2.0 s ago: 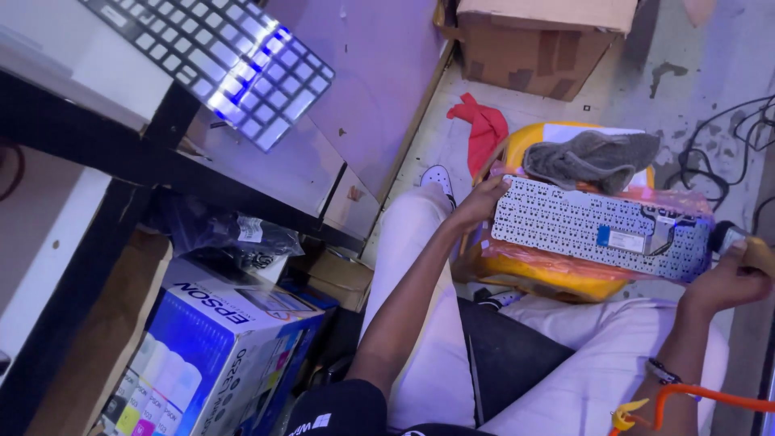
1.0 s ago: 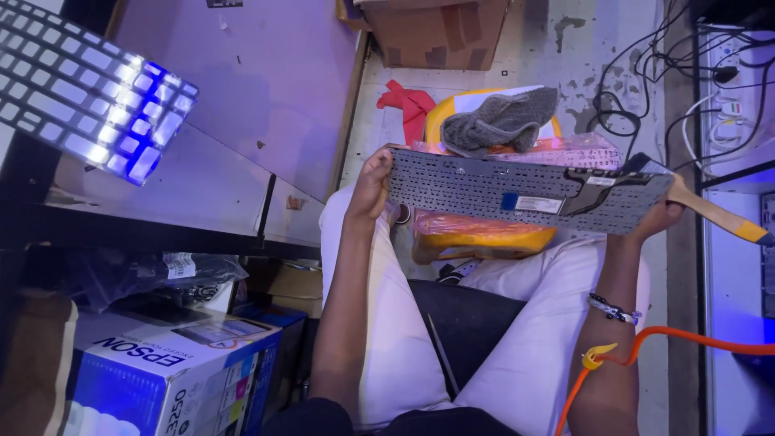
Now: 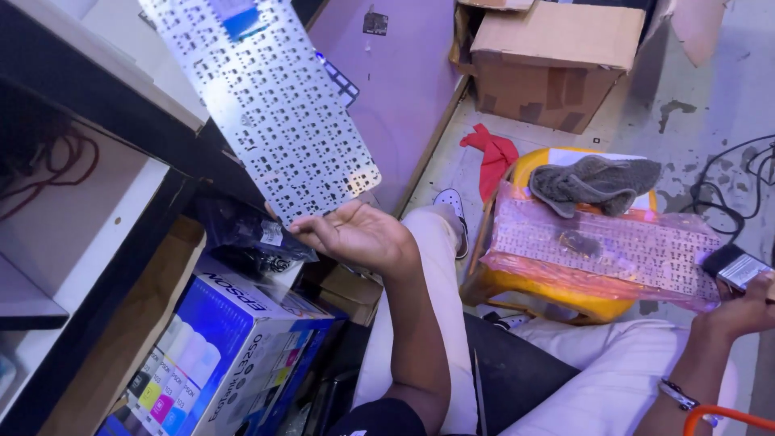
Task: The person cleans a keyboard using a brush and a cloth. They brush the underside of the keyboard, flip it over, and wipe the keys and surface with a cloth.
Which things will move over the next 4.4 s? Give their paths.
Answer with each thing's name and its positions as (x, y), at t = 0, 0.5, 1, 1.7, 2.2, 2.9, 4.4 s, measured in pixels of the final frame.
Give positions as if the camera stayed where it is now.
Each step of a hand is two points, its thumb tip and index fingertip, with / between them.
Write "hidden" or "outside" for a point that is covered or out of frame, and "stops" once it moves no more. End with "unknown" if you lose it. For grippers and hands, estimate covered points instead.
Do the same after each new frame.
silver-backed keyboard with blue ribbon tab: (236, 55) (235, 72) (274, 107) hidden hidden hidden hidden
paintbrush with yellow handle: (751, 275) outside outside outside (625, 306) (672, 317) (661, 306)
pink plastic sleeve: (598, 257) (598, 257) (598, 257) (598, 257) (598, 257) (631, 227) (635, 229)
left hand: (306, 214)/(283, 222) (285, 163)/(248, 166) (560, 214)/(563, 199) (581, 251)/(579, 251) (589, 249)/(586, 244) (611, 276)/(620, 263) (629, 276)/(622, 274)
right hand: (765, 272)/(766, 273) outside outside outside (608, 286)/(608, 288) (651, 291)/(655, 296) (631, 284)/(637, 289)

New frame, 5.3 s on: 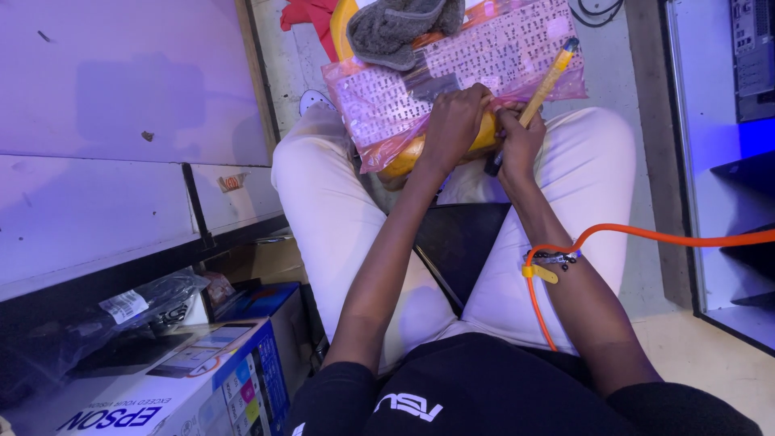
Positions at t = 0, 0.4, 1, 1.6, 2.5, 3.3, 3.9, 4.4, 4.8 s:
paintbrush with yellow handle: (534, 105) (549, 112) (554, 109) (554, 112) (557, 119) (547, 119) (561, 124) (557, 122) (554, 124)
black laptop keyboard with metal back: (457, 74) (457, 74) (457, 74) (457, 74) (460, 79) (483, 88) (493, 105) stops
pink plastic sleeve: (457, 80) (458, 79) (458, 81) (462, 83) (462, 86) (491, 92) (501, 108) (504, 105) (497, 102)
left hand: (492, 98)/(486, 99) (494, 101)/(490, 96) (504, 105)/(506, 101) (508, 104)/(505, 104) (504, 103)/(493, 97) (410, 101)/(397, 93) (423, 95)/(419, 110) (410, 105)/(432, 95) (418, 104)/(437, 98)
right hand: (499, 108)/(507, 105) (531, 97)/(523, 102) (529, 97)/(533, 102) (535, 100)/(528, 108) (536, 119)/(531, 121) (522, 106)/(521, 119) (536, 115)/(542, 117) (533, 111)/(539, 103) (525, 114)/(529, 111)

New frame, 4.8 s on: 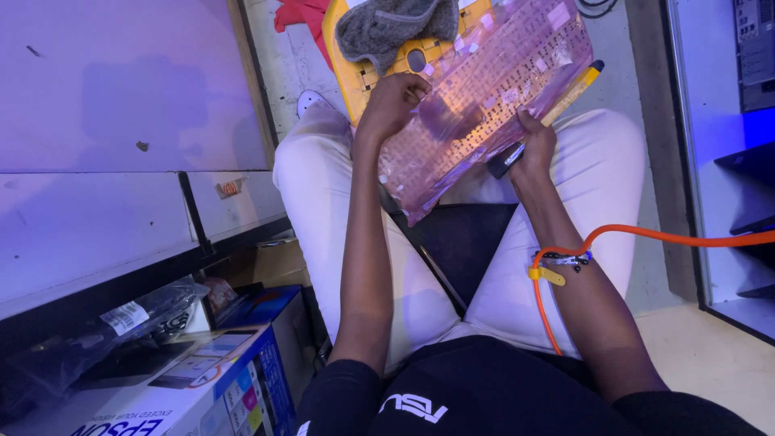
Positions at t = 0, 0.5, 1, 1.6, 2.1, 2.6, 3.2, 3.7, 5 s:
paintbrush with yellow handle: (547, 119) (540, 117) (560, 116) (530, 143) (520, 140) (565, 128) (526, 135) (587, 115) (562, 109)
black laptop keyboard with metal back: (480, 99) (441, 45) (445, 35) (382, 25) (401, 52) (452, 80) (457, 54) (468, 93) (457, 78)
pink plastic sleeve: (482, 101) (465, 95) (484, 95) (457, 97) (443, 98) (431, 143) stops
left hand: (409, 102)/(427, 95) (389, 54)/(399, 43) (386, 36)/(387, 33) (312, 43)/(323, 33) (342, 55)/(361, 47) (399, 76)/(400, 68) (385, 85)/(417, 64) (448, 138)/(456, 124) (433, 152)/(432, 134)
right hand: (518, 109)/(522, 106) (509, 109)/(516, 122) (534, 98)/(535, 111) (521, 120)/(520, 129) (504, 125)/(510, 128) (542, 120)/(549, 120) (500, 131)/(502, 132) (597, 96)/(569, 84) (541, 86)/(541, 95)

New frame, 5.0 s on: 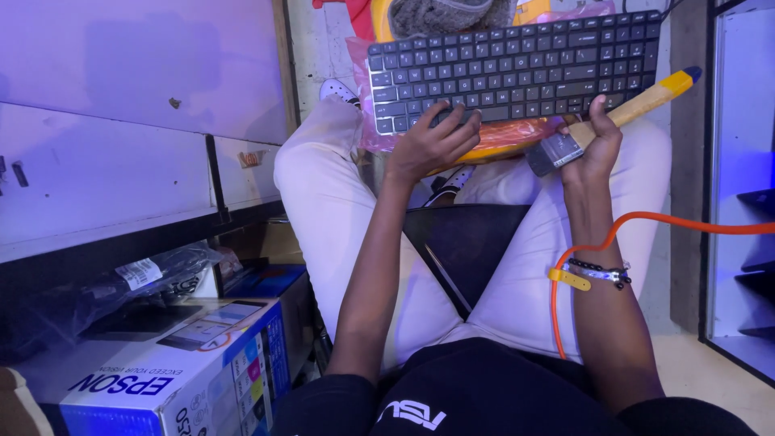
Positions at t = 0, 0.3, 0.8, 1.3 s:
paintbrush with yellow handle: (614, 120) (605, 129) (599, 130) (598, 130)
black laptop keyboard with metal back: (513, 74) (510, 87) (512, 87) (504, 90)
left hand: (477, 147)/(478, 128) (476, 150)/(473, 141) (404, 85)/(400, 77) (375, 88)/(364, 87)
right hand: (597, 94)/(593, 104) (589, 101)/(583, 112) (583, 107)/(582, 115) (582, 106)/(571, 118)

